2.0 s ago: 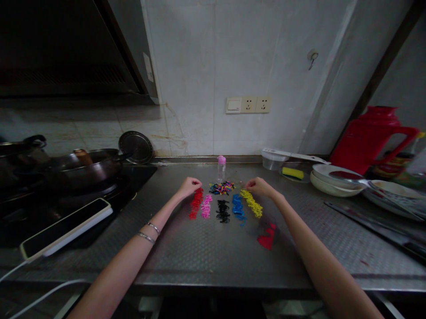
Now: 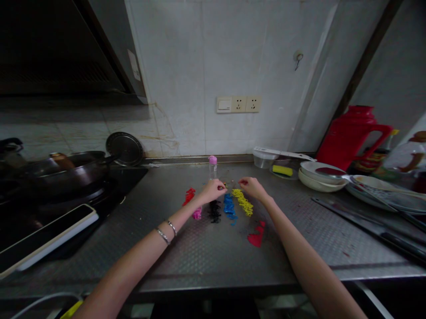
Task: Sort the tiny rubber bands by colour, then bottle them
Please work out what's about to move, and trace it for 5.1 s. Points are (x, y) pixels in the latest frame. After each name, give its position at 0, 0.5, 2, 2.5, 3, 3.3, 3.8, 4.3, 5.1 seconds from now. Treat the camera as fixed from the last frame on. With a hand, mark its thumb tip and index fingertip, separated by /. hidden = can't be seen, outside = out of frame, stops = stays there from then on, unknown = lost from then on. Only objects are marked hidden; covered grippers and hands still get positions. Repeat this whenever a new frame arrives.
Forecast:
left hand: (226, 190)/(226, 191) (187, 183)/(189, 184) (196, 187)/(199, 187) (202, 189)/(203, 189) (199, 184)/(202, 184) (217, 190)/(219, 192) (221, 195)/(224, 195) (194, 185)/(196, 186) (193, 185)/(195, 186)
right hand: (242, 185)/(238, 184) (231, 189)/(227, 188) (242, 186)/(237, 184) (240, 188)/(236, 186) (241, 187)/(236, 185) (241, 187)/(236, 185) (241, 188)/(236, 186) (232, 189)/(228, 189) (221, 194)/(221, 196)

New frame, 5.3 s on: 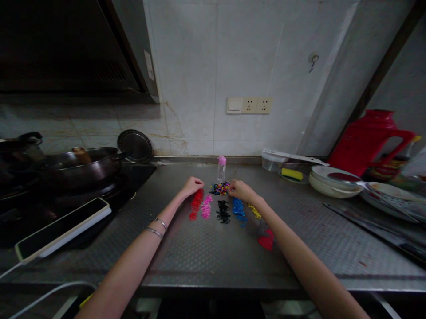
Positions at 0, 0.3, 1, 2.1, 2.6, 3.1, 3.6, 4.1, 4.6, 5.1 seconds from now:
tiny black rubber band: hidden hidden (232, 190) (219, 194) (219, 194) (222, 196) hidden hidden hidden hidden
tiny blue rubber band: hidden hidden hidden hidden hidden hidden hidden (211, 190) (215, 186) (233, 199)
left hand: (203, 185)/(205, 186) (207, 191)/(210, 190) (215, 193)/(218, 193) (204, 186)/(206, 188) (204, 186)/(206, 188) (206, 188)/(208, 189) (213, 190)/(212, 191) (210, 191)/(211, 191) (214, 187)/(216, 188) (233, 199)/(235, 200)
right hand: (231, 192)/(229, 194) (228, 195)/(226, 196) (233, 190)/(230, 190) (221, 193)/(220, 195) (221, 191)/(220, 194) (225, 195)/(222, 197) (236, 187)/(234, 188) (238, 188)/(236, 188) stops

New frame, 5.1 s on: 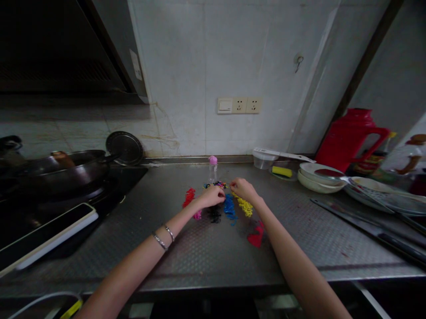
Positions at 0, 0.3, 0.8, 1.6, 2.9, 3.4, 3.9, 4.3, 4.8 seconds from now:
tiny yellow rubber band: hidden hidden hidden hidden (203, 186) (216, 185) (247, 212) hidden hidden
left hand: (223, 198)/(226, 199) (205, 187)/(206, 188) (192, 184)/(194, 185) (192, 185)/(194, 187) (202, 186)/(204, 187) (215, 186)/(216, 187) (245, 211)/(247, 211) (203, 185)/(205, 186) (188, 185)/(190, 186)
right hand: (233, 187)/(230, 188) (233, 188)/(230, 188) (229, 186)/(224, 183) (231, 179)/(225, 175) (242, 187)/(238, 186) (244, 185)/(239, 184) (245, 186)/(240, 184) (242, 187)/(238, 186) (231, 187)/(228, 187)

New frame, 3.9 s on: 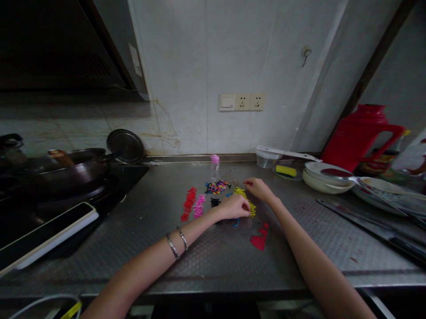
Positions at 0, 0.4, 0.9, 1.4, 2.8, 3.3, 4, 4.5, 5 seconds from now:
left hand: (248, 212)/(250, 212) (205, 185)/(206, 186) (189, 184)/(191, 185) (189, 185)/(191, 186) (209, 194)/(211, 195) (215, 200)/(217, 200) (200, 188)/(203, 188) (206, 192)/(208, 192) (205, 186)/(208, 187)
right hand: (248, 186)/(243, 184) (244, 187)/(240, 186) (233, 187)/(230, 186) (234, 185)/(232, 186) (219, 194)/(217, 196) (226, 189)/(226, 189) (219, 195)/(212, 196) (222, 190)/(214, 190) (227, 177)/(221, 178)

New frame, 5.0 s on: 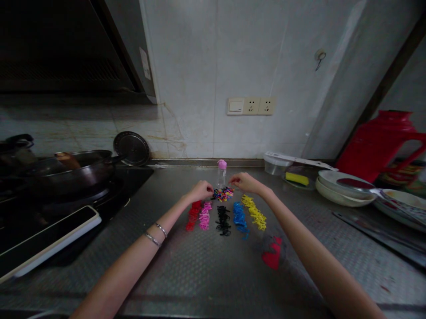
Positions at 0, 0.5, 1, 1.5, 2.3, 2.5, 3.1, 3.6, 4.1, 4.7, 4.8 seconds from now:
tiny blue rubber band: (213, 192) (230, 201) (238, 211) hidden hidden hidden hidden hidden hidden hidden hidden
tiny red rubber band: hidden hidden hidden hidden (231, 188) (219, 188) (214, 190) (202, 201) (201, 203) (205, 198) (206, 198)
left hand: (212, 193)/(214, 194) (229, 201)/(231, 202) (236, 211)/(237, 212) (229, 195)/(230, 195) (203, 181)/(205, 182) (201, 182)/(203, 183) (204, 186)/(206, 187) (200, 183)/(202, 184) stops
right hand: (235, 184)/(228, 185) (239, 191)/(233, 193) (236, 191)/(232, 193) (236, 194)/(233, 195) (232, 188)/(231, 190) (222, 190)/(219, 191) (217, 192)/(213, 193) (203, 203)/(201, 202) (202, 203)/(201, 204) (207, 199)/(204, 200) (208, 199)/(206, 199)

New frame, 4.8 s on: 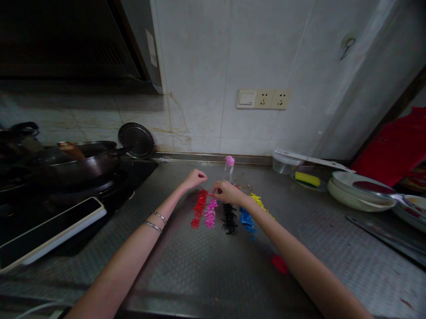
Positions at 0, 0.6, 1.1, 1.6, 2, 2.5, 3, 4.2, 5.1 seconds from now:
left hand: (206, 179)/(208, 180) (206, 179)/(208, 181) (205, 179)/(207, 181) (206, 181)/(208, 182) (214, 187)/(217, 185) (218, 187)/(219, 187) (225, 187)/(227, 187) (215, 181)/(218, 181) (230, 189)/(232, 189)
right hand: (215, 195)/(212, 195) (208, 200)/(206, 201) (208, 199)/(207, 201) (217, 196)/(215, 197) (238, 185)/(235, 186) (242, 187)/(237, 188) (246, 189)/(241, 189) (244, 192)/(240, 193) (259, 192)/(256, 192)

